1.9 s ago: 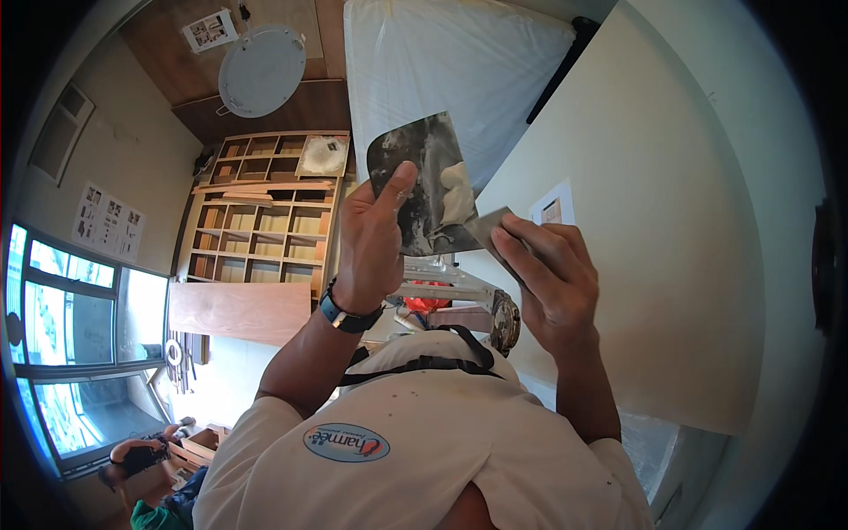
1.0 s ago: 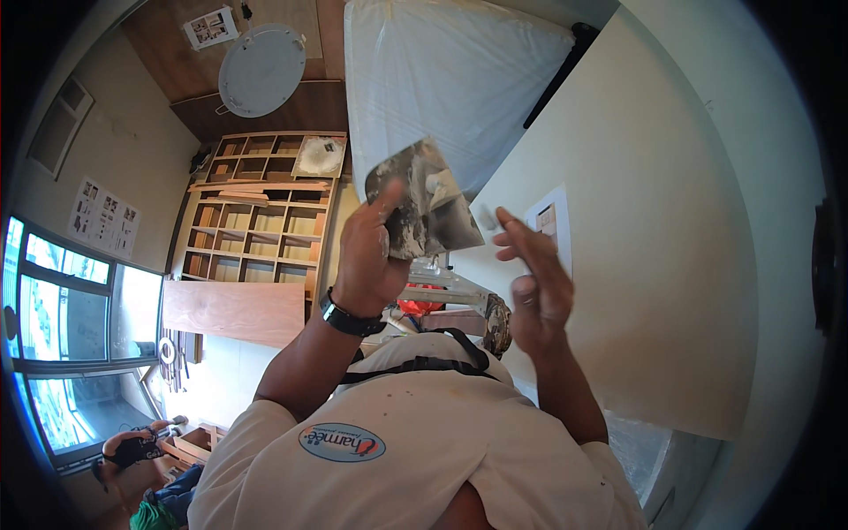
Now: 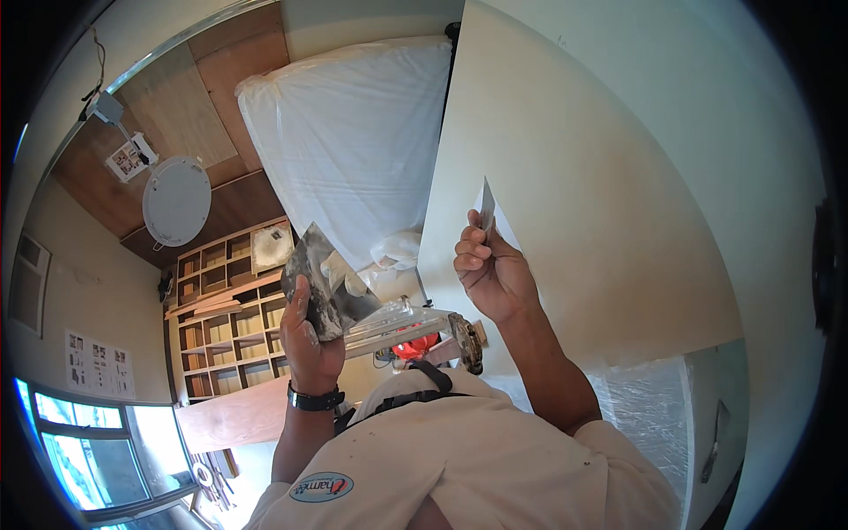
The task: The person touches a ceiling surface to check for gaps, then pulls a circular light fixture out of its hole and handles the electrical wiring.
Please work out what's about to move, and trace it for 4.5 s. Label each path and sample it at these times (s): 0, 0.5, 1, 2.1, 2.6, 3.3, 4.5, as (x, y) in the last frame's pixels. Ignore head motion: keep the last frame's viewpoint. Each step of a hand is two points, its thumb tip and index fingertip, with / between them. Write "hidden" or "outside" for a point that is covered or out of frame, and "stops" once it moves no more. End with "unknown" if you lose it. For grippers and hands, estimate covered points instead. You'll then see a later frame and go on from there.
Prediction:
wide putty-smeared metal scraper: (327, 282) (333, 280) (330, 268) (346, 241) (375, 248) hidden hidden
narrow metal putty knife: (486, 212) (497, 208) (448, 249) (470, 273) (450, 285) hidden hidden
left hand: (296, 283)/(310, 267) (301, 282)/(317, 265) (304, 273)/(319, 254) (319, 231)/(334, 225) (354, 239)/(365, 228) (391, 240)/(399, 236) (442, 228)/(450, 227)
right hand: (493, 217)/(476, 216) (505, 215)/(489, 214) (462, 257)/(466, 247) (489, 293)/(473, 271) (461, 322)/(451, 301) unknown

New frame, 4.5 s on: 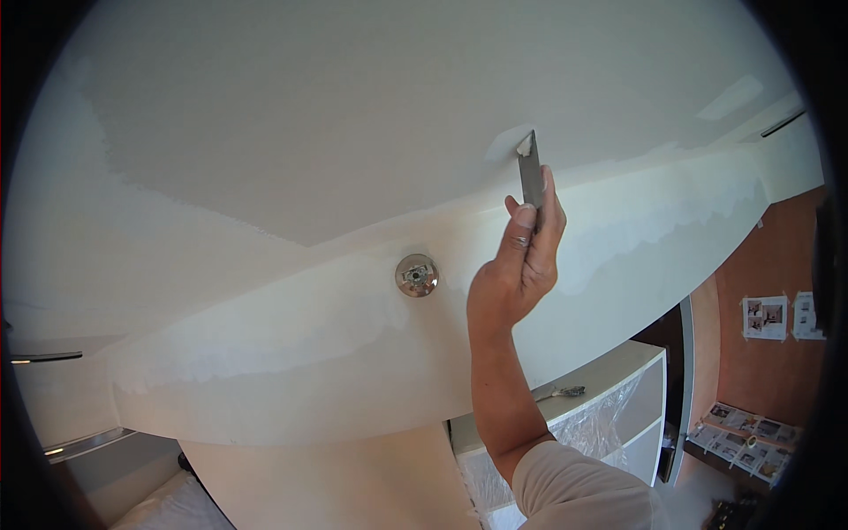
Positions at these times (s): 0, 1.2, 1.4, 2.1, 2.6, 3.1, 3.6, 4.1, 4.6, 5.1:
narrow metal putty knife: (530, 175) (385, 352) (318, 468) outside outside outside outside hidden hidden hidden
right hand: (524, 210)/(545, 168) (410, 378)/(402, 352) (335, 467)/(329, 456) outside outside outside outside outside outside outside

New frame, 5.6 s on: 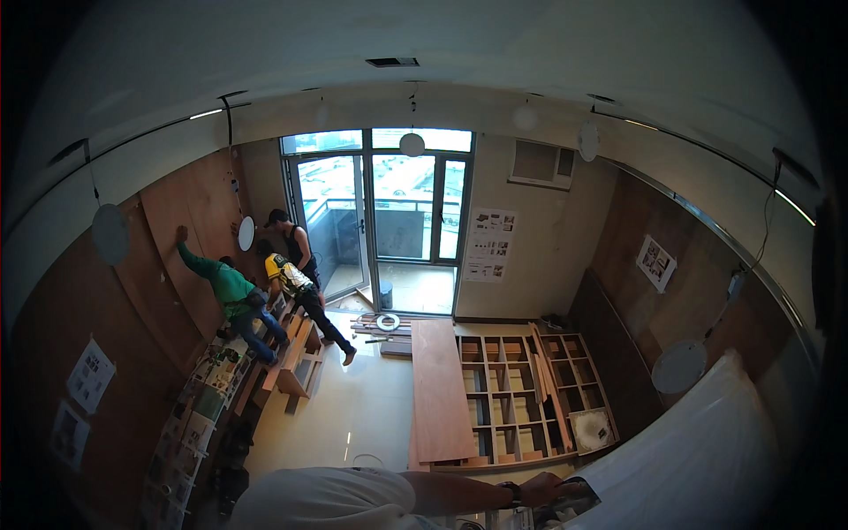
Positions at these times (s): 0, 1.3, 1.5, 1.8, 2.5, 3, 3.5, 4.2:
wide putty-smeared metal scraper: (572, 496) (560, 506) outside outside outside outside hidden hidden
left hand: (576, 485)/(559, 499) (574, 494)/(546, 493) (549, 525)/(524, 525) (522, 527)/(516, 520) (512, 527)/(515, 516) (465, 500)/(463, 504) (303, 292)/(305, 295) (230, 10)/(170, 8)
right hand: (542, 527)/outside outside outside outside outside outside (665, 438)/(673, 447) outside

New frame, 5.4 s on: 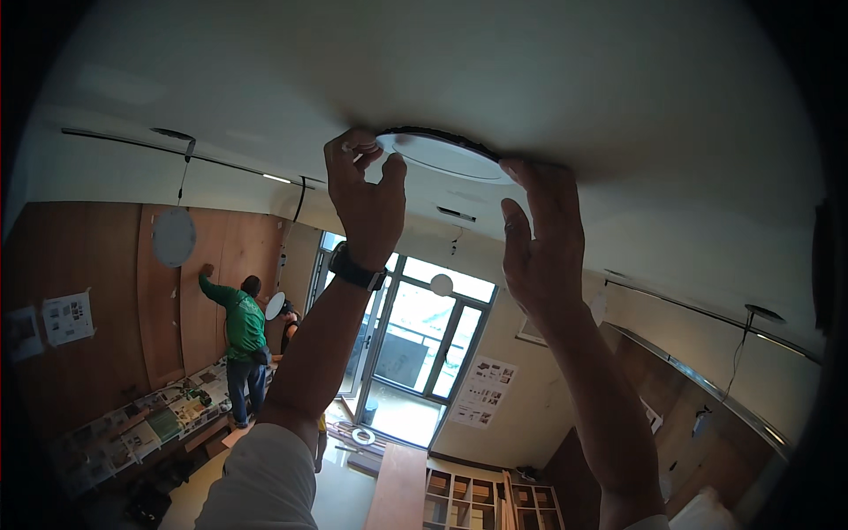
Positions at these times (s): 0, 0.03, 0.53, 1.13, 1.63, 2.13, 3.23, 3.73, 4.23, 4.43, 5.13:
round white light fixture with cable: (440, 155) (441, 155) (444, 157) (446, 160) (444, 161) (432, 160) (425, 158) stops
left hand: (396, 159)/(373, 138) (396, 159)/(373, 138) (397, 160)/(375, 136) (397, 159)/(379, 135) (400, 158)/(375, 137) (459, 162)/(371, 134) (493, 167)/(366, 132) (494, 167)/(362, 130) (489, 167)/(367, 134) (491, 170)/(370, 132) (494, 178)/(370, 132)
right hand: (511, 202)/(508, 161) (512, 202)/(508, 161) (520, 203)/(509, 160) (526, 209)/(509, 162) (513, 220)/(512, 168) (521, 214)/(513, 176) (522, 231)/(530, 187) (501, 221)/(514, 184) (510, 217)/(512, 189) (504, 217)/(512, 191) (500, 202)/(501, 187)

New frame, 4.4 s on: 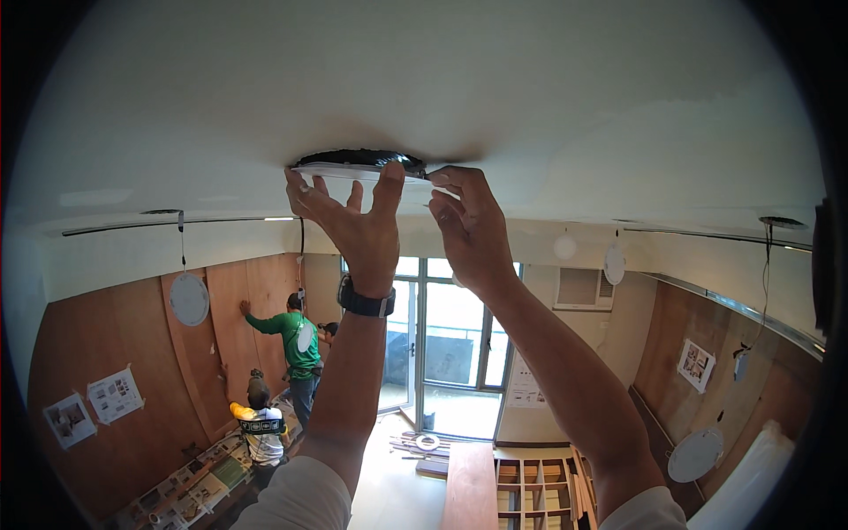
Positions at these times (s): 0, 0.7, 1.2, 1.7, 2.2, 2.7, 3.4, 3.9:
right hand: (438, 202)/(435, 175) (428, 189)/(426, 174) (427, 195)/(425, 172) (432, 192)/(424, 171) (433, 202)/(424, 180) (428, 210)/(421, 188) (419, 217)/(434, 180) (423, 221)/(433, 181)

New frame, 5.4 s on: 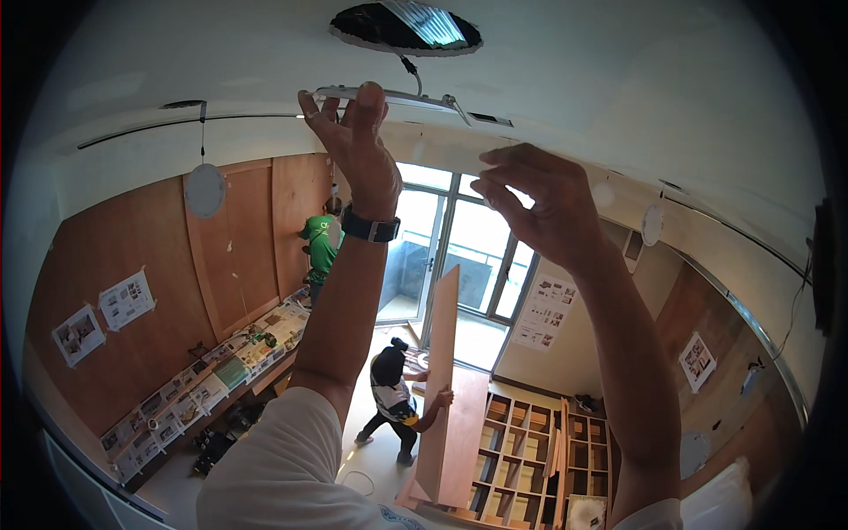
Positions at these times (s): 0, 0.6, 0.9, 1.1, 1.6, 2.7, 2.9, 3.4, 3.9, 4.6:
round white light fixture with cable: (384, 99) (376, 152) (359, 176) (364, 182) (365, 182) (368, 181) (370, 182) (388, 200) (371, 206) (361, 263)
left hand: (371, 96)/(310, 91) (374, 194)/(300, 139) (377, 206)/(333, 177) (381, 219)/(354, 196) (369, 224)/(368, 205) (366, 74)/(359, 70) (401, 58)/(399, 68) (412, 67)/(419, 79) (401, 65)/(410, 70) (381, 152)/(391, 152)
right hand: (483, 189)/(483, 173) (527, 319)/(537, 313) (535, 350)/(545, 343) (546, 366)/(555, 360) (571, 386)/(579, 383) (640, 427)/(648, 421) (632, 430)/(639, 424) (629, 437)/(636, 433) (628, 439)/(635, 435) (622, 445)/(629, 440)

